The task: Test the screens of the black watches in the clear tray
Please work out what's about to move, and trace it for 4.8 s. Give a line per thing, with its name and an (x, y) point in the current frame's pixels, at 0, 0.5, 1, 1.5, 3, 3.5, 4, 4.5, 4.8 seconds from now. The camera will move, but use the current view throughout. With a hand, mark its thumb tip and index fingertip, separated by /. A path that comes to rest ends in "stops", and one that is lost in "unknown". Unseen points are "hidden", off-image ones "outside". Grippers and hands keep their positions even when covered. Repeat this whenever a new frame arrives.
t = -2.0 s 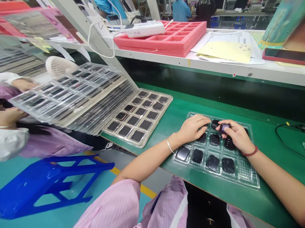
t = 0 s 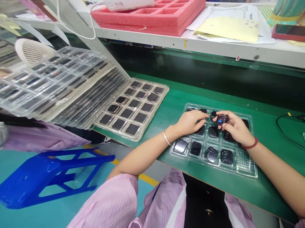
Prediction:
right hand: (221, 125)/(217, 115) (225, 115)/(217, 115) (223, 118)/(218, 114) (223, 121)/(217, 115) (221, 125)/(216, 114) stops

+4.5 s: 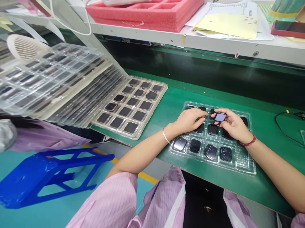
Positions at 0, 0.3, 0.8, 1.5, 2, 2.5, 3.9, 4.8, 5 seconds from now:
right hand: (220, 124)/(214, 111) (219, 122)/(214, 112) (218, 123)/(213, 113) (218, 122)/(213, 113) (220, 117)/(213, 114) (218, 121)/(214, 112) (218, 121)/(215, 118) (218, 122)/(216, 115) (218, 122)/(216, 113)

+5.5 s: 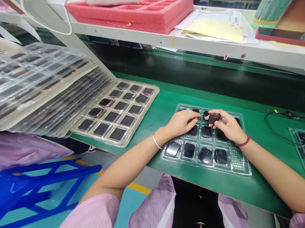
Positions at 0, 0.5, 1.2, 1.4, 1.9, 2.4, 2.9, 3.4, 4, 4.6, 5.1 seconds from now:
black square smartwatch: (214, 118) (213, 119) (225, 109) (224, 110) (217, 116) (216, 116) stops
right hand: (213, 123)/(208, 113) (211, 125)/(207, 114) (231, 102)/(214, 112) (227, 108)/(215, 110) (214, 120)/(211, 110) (213, 122)/(210, 111) (214, 122)/(210, 112) stops

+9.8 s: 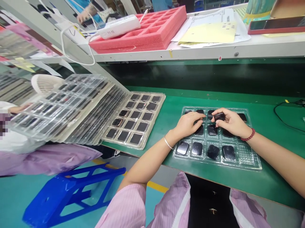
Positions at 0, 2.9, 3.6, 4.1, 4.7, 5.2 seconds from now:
black square smartwatch: (220, 117) (224, 114) (228, 110) (238, 106) (249, 101) (249, 97)
right hand: (214, 122)/(212, 115) (235, 106)/(213, 101) (229, 109)/(220, 96) unknown

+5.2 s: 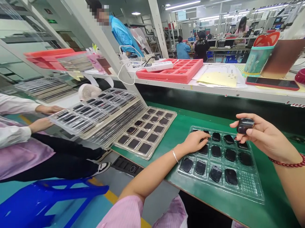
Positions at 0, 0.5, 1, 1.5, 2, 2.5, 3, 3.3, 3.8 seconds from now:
black square smartwatch: (245, 125) (239, 121) (223, 130) (219, 134) (220, 133) (219, 133) (222, 131) (225, 131) (251, 182)
right hand: (242, 128)/(236, 117) (242, 123)/(236, 109) (222, 131)/(219, 126) (218, 136)/(215, 131) (218, 136)/(215, 131) (219, 134)/(215, 129) (220, 136)/(217, 127) (222, 131)/(223, 130) (248, 175)/(248, 179)

